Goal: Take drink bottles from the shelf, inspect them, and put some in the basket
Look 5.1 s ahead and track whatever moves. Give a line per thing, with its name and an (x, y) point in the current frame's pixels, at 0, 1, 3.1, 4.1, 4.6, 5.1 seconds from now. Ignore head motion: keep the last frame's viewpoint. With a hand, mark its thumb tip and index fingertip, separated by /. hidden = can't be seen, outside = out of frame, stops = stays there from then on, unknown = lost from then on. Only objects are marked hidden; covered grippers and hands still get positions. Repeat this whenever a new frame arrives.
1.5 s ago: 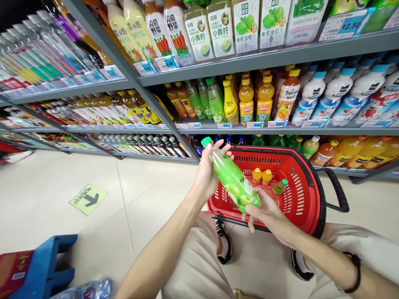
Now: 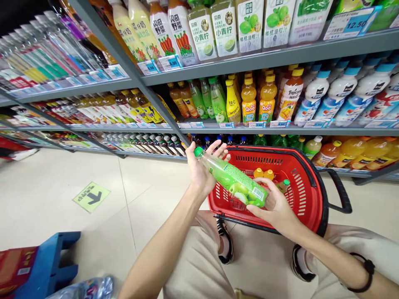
green apple soda bottle: (233, 179) (236, 174) (277, 186) (273, 187) stops
green apple soda bottle: (218, 101) (218, 101) (218, 101) (218, 101) (217, 100) (208, 105)
left hand: (193, 141)/(219, 142) (193, 142)/(220, 140) (282, 183)/(276, 185) (228, 131)/(226, 128) (224, 115)/(212, 106) (224, 116)/(205, 109)
right hand: (248, 207)/(253, 183) (258, 191)/(250, 185) (261, 241)/(261, 236) (262, 235)/(258, 233) stops

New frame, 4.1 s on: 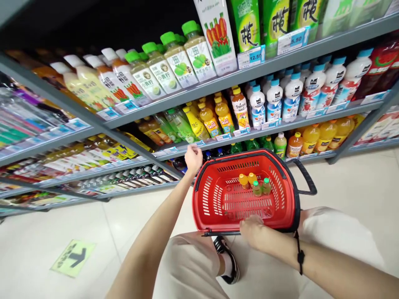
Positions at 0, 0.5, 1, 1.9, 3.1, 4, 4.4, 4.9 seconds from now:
green apple soda bottle: (183, 127) (182, 124) (173, 132) (207, 175) (225, 191) (221, 195) (215, 193) (209, 189)
left hand: (198, 150)/(197, 147) (193, 135)/(180, 130) (191, 137)/(172, 135) (219, 186)/(214, 174) (219, 192)/(220, 174) (222, 192)/(215, 175) (207, 174)/(209, 175) (195, 168)/(206, 170)
right hand: (249, 240)/(246, 239) (248, 242)/(248, 241) (249, 243)/(246, 240) (226, 181)/(220, 193) (239, 195)/(222, 214) (236, 198)/(226, 213) (231, 197)/(221, 218) (221, 199)/(215, 212)

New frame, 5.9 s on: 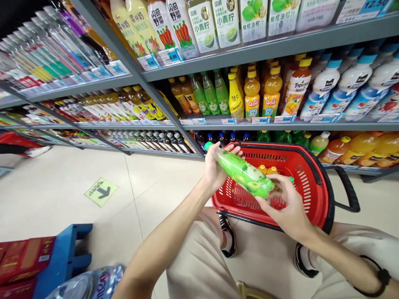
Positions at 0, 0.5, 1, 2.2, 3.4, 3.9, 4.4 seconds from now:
green apple soda bottle: (242, 173) (241, 177) (237, 175) (238, 173) (242, 177) (242, 183) (249, 181)
left hand: (220, 141)/(233, 145) (218, 145)/(230, 148) (216, 144)/(229, 141) (200, 141)/(228, 137) (206, 142)/(228, 140) (208, 142)/(231, 144) (232, 147)/(234, 162)
right hand: (256, 198)/(265, 178) (257, 203)/(261, 177) (253, 196)/(253, 179) (255, 198)/(258, 181) (261, 192)/(254, 193) (250, 205)/(258, 185) (256, 201)/(261, 184)

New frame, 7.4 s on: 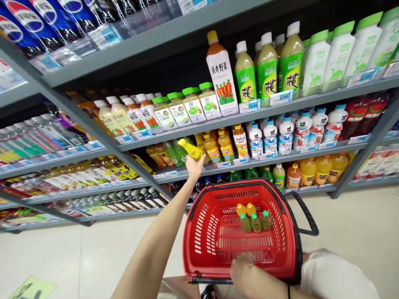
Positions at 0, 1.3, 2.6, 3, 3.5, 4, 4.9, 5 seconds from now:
yellow Schweppes bottle: (193, 151) (203, 224) (207, 222) (206, 224) (206, 225) (206, 225) (205, 220) (205, 220)
left hand: (204, 155)/(194, 155) (207, 217)/(205, 205) (217, 227)/(211, 205) (217, 231)/(210, 207) (216, 232)/(211, 209) (217, 232)/(211, 209) (213, 219)/(206, 202) (212, 218)/(206, 202)
right hand: (239, 277)/(237, 277) (211, 261)/(221, 235) (210, 263)/(218, 234) (208, 268)/(215, 245) (208, 268)/(215, 248) (208, 269)/(215, 249) (208, 258)/(222, 234) (207, 257)/(221, 234)

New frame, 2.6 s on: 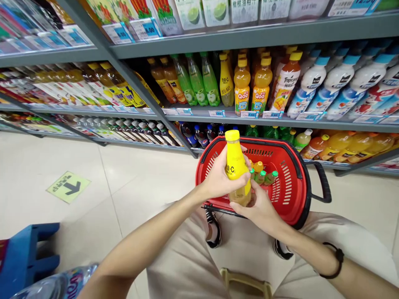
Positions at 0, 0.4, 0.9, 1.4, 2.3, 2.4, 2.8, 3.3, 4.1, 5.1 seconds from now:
yellow Schweppes bottle: (238, 169) (236, 170) (236, 171) (237, 171) (233, 166) (234, 166) (232, 162) (233, 165) (229, 164) (228, 169)
left hand: (251, 176)/(245, 152) (250, 180)/(246, 154) (248, 181)/(245, 156) (249, 181)/(245, 157) (248, 168)/(238, 149) (247, 166)/(237, 148) (227, 146)/(228, 136) (226, 140)/(226, 136) (213, 132)/(224, 132) (205, 129)/(227, 133)
right hand: (231, 203)/(237, 181) (228, 206)/(234, 189) (228, 207)/(233, 192) (228, 207)/(233, 193) (230, 199)/(242, 182) (230, 199)/(241, 182) (245, 181)/(238, 187) (255, 176)/(229, 190) (247, 182)/(235, 188) (234, 200)/(235, 186)

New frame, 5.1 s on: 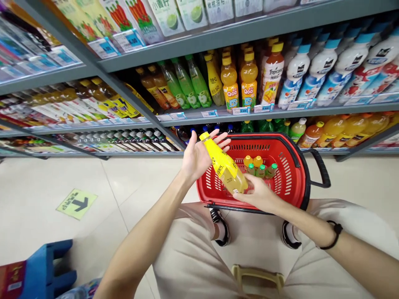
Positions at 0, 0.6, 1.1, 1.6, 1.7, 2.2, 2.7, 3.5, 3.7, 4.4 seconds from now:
yellow Schweppes bottle: (224, 165) (239, 173) (270, 183) (276, 182) (276, 182) (273, 182) stops
yellow Schweppes bottle: (215, 81) (215, 81) (215, 81) (215, 81) (215, 81) (215, 81) (213, 74) (223, 140) (237, 163) (232, 160)
left hand: (196, 130)/(219, 131) (244, 170)/(242, 170) (271, 182)/(270, 181) (278, 181)/(276, 178) (280, 179)/(278, 177) (218, 81)/(218, 84) (216, 75)/(210, 71) (210, 119)/(211, 119) (236, 144)/(233, 142) (225, 146)/(230, 141)
right hand: (233, 194)/(233, 182) (243, 220)/(240, 219) (250, 232)/(242, 222) (257, 231)/(251, 222) (258, 229)/(252, 222) (255, 222)/(245, 208) (255, 223)/(247, 214) (257, 156)/(242, 168) (249, 158)/(231, 173) (229, 185)/(237, 177)

